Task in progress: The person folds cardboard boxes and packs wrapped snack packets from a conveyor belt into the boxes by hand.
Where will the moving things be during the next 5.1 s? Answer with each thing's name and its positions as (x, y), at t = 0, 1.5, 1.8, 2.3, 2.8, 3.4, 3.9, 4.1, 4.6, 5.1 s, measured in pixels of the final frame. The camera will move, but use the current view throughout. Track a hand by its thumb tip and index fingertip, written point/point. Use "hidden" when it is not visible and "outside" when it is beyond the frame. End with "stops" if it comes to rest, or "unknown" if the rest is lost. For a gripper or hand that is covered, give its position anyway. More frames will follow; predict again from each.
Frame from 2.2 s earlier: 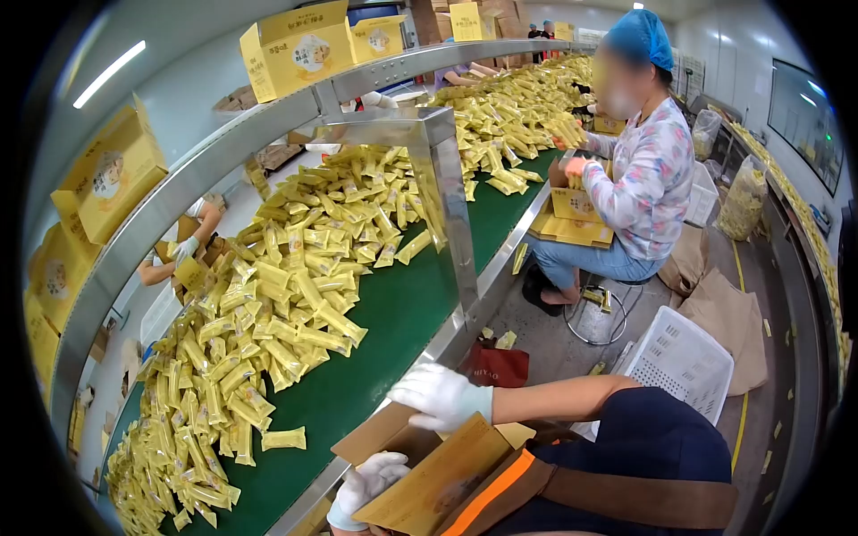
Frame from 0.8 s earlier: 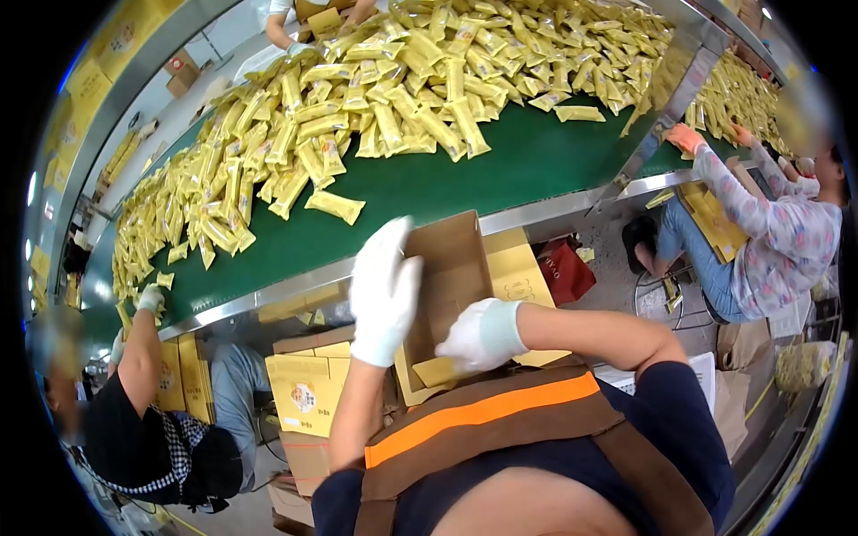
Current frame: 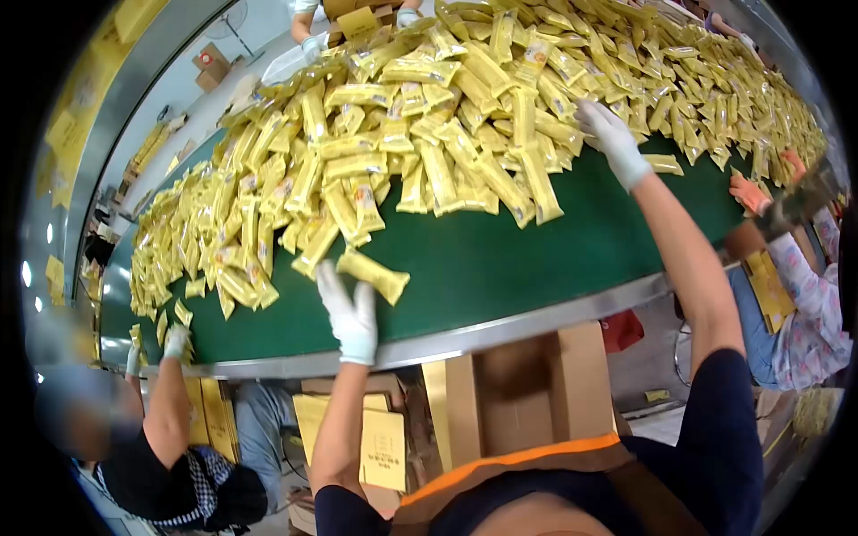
bunch of yellow snack packets: hidden (452, 294) (454, 295) (341, 279) (424, 263) (417, 291) (401, 311) (309, 317) (318, 331) (314, 293)
bunch of yellow snack packets: hidden (587, 261) (563, 271) (595, 229) (609, 246) (506, 256) (589, 237) (592, 216) (588, 244) (592, 259)
left hand: (366, 285)/(326, 264) (373, 307)/(345, 279) (478, 296)/(442, 252) (351, 293)/(340, 267) (421, 284)/(410, 255) (408, 315)/(407, 282) (408, 344)/(380, 300) (325, 335)/(298, 307) (334, 347)/(298, 319) (323, 297)/(303, 262)
right hand: (585, 109)/(577, 110) (558, 184)/(543, 161) (576, 291)/(589, 271) (598, 238)/(611, 225) (612, 273)/(621, 232) (521, 288)/(515, 237) (606, 263)/(602, 211) (602, 240)/(592, 190) (599, 268)/(592, 213) (601, 284)/(602, 231)

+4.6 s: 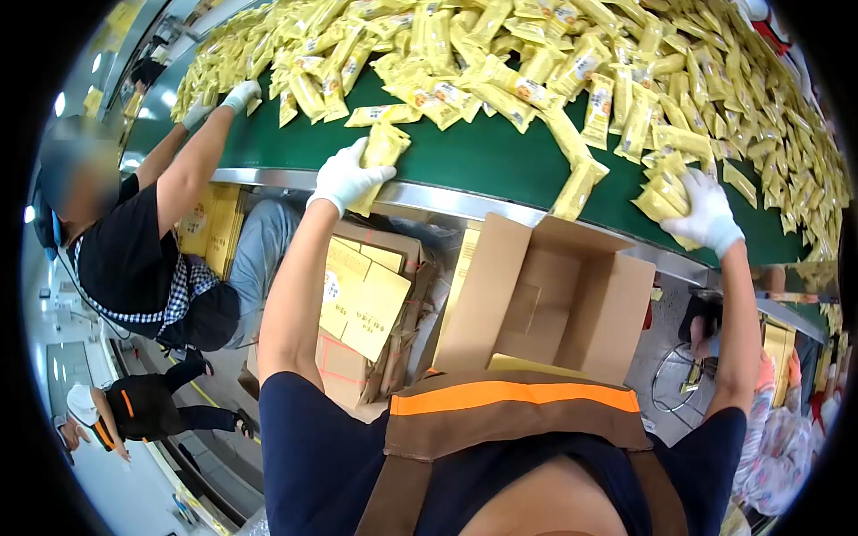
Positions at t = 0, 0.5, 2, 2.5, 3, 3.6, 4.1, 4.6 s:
bunch of yellow snack packets: (378, 158) (389, 121) (575, 295) (570, 286) (554, 278) stops
bunch of yellow snack packets: (665, 201) (661, 217) (558, 331) (550, 332) (538, 332) stops
bunch of yellow snack packets: hidden hidden hidden hidden (590, 185) (579, 162) (552, 144) (561, 174)
bunch of yellow snack packets: hidden hidden hidden hidden (667, 155) (655, 156) (643, 170) (666, 213)
left hand: (394, 174)/(364, 138) (403, 124)/(391, 89) (547, 319)/(593, 282) (546, 301)/(548, 291) (595, 202)/(596, 150) (559, 168)/(581, 144) (566, 168)/(553, 128) (560, 197)/(567, 158)
right hand: (669, 224)/(682, 176) (662, 241)/(681, 198) (521, 346)/(503, 325) (501, 345)/(490, 329) (679, 153)/(687, 137) (661, 175)/(660, 159) (651, 171)/(657, 150) (662, 230)/(685, 198)

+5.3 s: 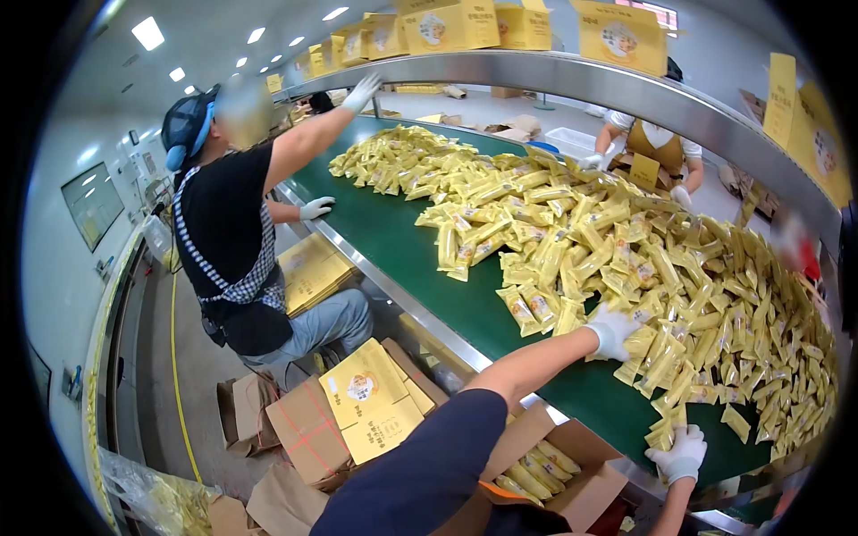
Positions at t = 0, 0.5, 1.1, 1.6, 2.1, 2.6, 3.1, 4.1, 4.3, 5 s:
bunch of yellow snack packets: (630, 338) (609, 353) (587, 372) (591, 382) (589, 381) (606, 349) (596, 378) (559, 470) (560, 477) (558, 462)
bunch of yellow snack packets: (666, 431) (663, 436) (665, 431) (653, 444) (666, 403) (667, 385) (655, 437) (484, 496) (485, 498) (512, 496)
left hand: (624, 363)/(636, 325) (600, 379)/(614, 337) (573, 394)/(590, 361) (581, 409)/(593, 376) (571, 399)/(597, 357) (621, 352)/(612, 328) (578, 403)/(606, 363) (541, 483)/(592, 458) (533, 485)/(585, 464) (564, 388)/(585, 363)
right hand: (650, 456)/(678, 428) (648, 449)/(676, 428) (645, 447)/(688, 420) (638, 463)/(674, 433) (689, 374)/(685, 376) (673, 367)/(673, 368) (645, 460)/(676, 425) (492, 512)/(502, 475) (484, 519)/(498, 483) (646, 391)/(657, 379)

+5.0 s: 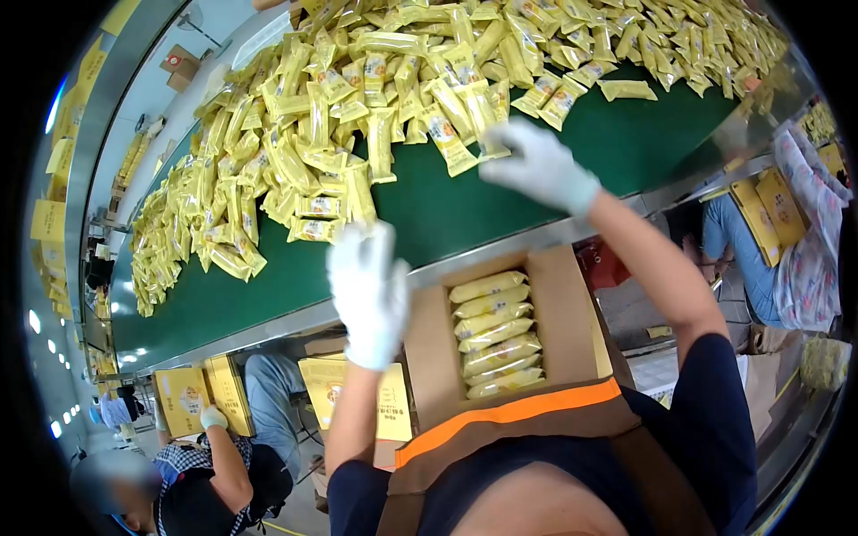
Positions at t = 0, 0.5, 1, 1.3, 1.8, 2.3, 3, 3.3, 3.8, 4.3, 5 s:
yellow cardboard box: (496, 332) (496, 332) (496, 332) (496, 332) (496, 332) (496, 332) (496, 332) (496, 332) (496, 332) (503, 350) (174, 428)
bunch of yellow snack packets: (359, 194) (411, 231) (465, 195) (475, 213) (454, 222) (432, 223) (431, 223) (415, 216) (452, 278) (504, 319) hidden
bunch of yellow snack packets: hidden (566, 154) (562, 183) (560, 128) (541, 146) (489, 120) (497, 162) (498, 172) (481, 364) (507, 384) hidden
left hand: (399, 266)/(383, 228) (398, 261)/(390, 230) (460, 216)/(451, 175) (450, 240)/(459, 195) (448, 249)/(437, 201) (439, 252)/(414, 207) (438, 249)/(412, 207) (432, 243)/(392, 204) (450, 280)/(455, 243) (493, 296)/(486, 259) (440, 331)/(430, 310)
right hand: (484, 170)/(485, 141) (520, 201)/(487, 172) (587, 189)/(566, 163) (556, 147)/(567, 124) (549, 165)/(544, 126) (510, 129)/(488, 99) (489, 176)/(495, 151) (511, 195)/(515, 157) (499, 378)/(475, 339) (571, 340)/(549, 336) (652, 240)/(660, 103)

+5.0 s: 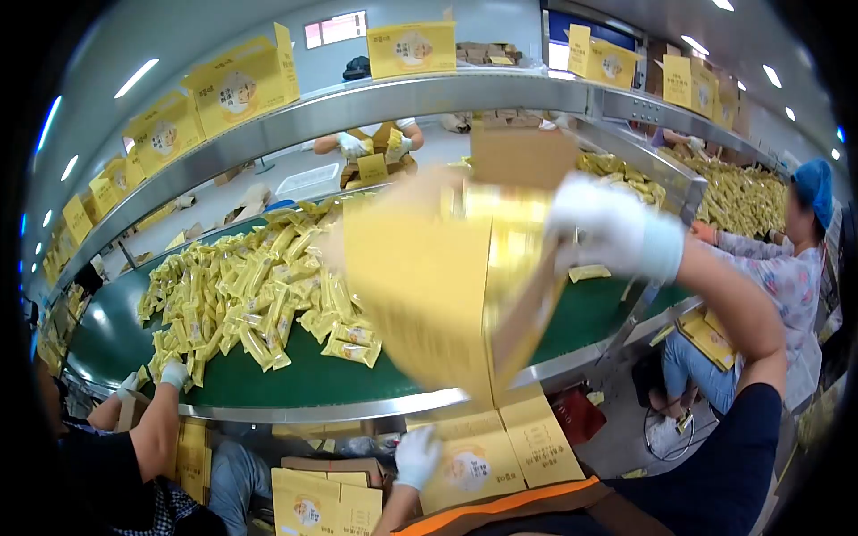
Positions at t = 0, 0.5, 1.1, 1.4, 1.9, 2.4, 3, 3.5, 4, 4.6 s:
yellow cardboard box: (456, 275) (404, 61) (329, 57) (329, 57) (329, 57) hidden hidden hidden hidden hidden
yellow cardboard box: (489, 456) (489, 456) (479, 439) (480, 431) (481, 456) (503, 427) (522, 446) (513, 446) (484, 441) (496, 444)
left hand: (438, 445)/(431, 429) (455, 456)/(442, 435) (428, 450)/(407, 440) (434, 442)/(426, 436) (428, 458)/(418, 439) (357, 411)/(432, 388) (534, 437)/(527, 394) (440, 435)/(440, 417) (467, 411)/(462, 389) (460, 447)/(442, 416)
right hand: (559, 268)/(555, 240) (423, 29)/(431, 13) (556, 403)/(558, 385) (555, 416)/(563, 395) (559, 418)/(554, 401) (522, 443)/(528, 441) (546, 419)/(534, 414) (567, 413)/(553, 404) (498, 495)/(498, 481) (532, 410)/(524, 398)

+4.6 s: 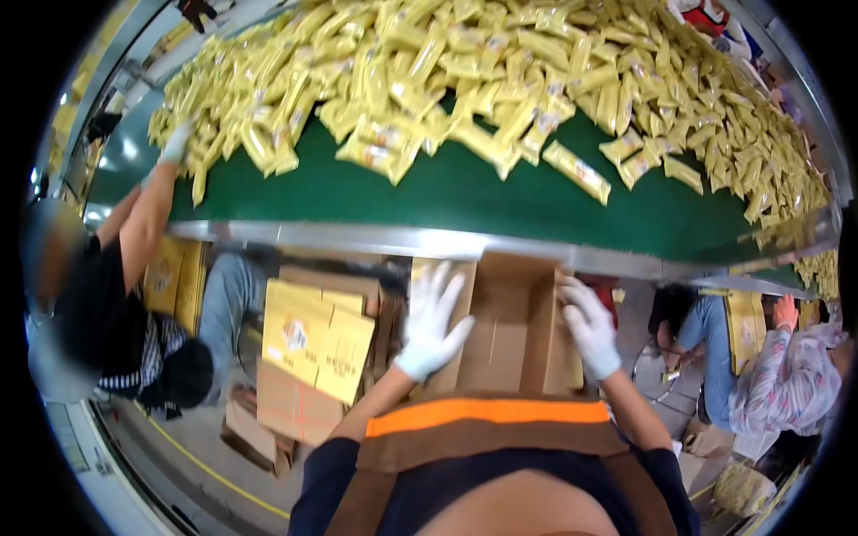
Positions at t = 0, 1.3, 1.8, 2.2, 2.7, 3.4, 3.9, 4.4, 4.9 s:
bunch of yellow snack packets: hidden (419, 200) (440, 180) (449, 191) (414, 183) (390, 176) (377, 145) (400, 165) (521, 298)
bunch of yellow snack packets: (576, 172) (586, 200) (573, 186) (585, 217) (569, 168) (612, 147) (616, 199) (580, 218) (468, 366)
left hand: (469, 323)/(461, 277) (400, 214)/(417, 188) (427, 203)/(422, 171) (434, 210)/(435, 177) (415, 211)/(403, 167) (392, 204)/(377, 155) (391, 161)/(367, 121) (411, 190)/(386, 127) (498, 338)/(530, 264)
right hand: (567, 312)/(564, 290) (599, 206)/(603, 182) (579, 199)/(591, 193) (593, 241)/(596, 194) (579, 193)/(587, 160) (612, 112)/(623, 127) (617, 227)/(631, 189) (586, 251)/(590, 188) (491, 382)/(470, 352)

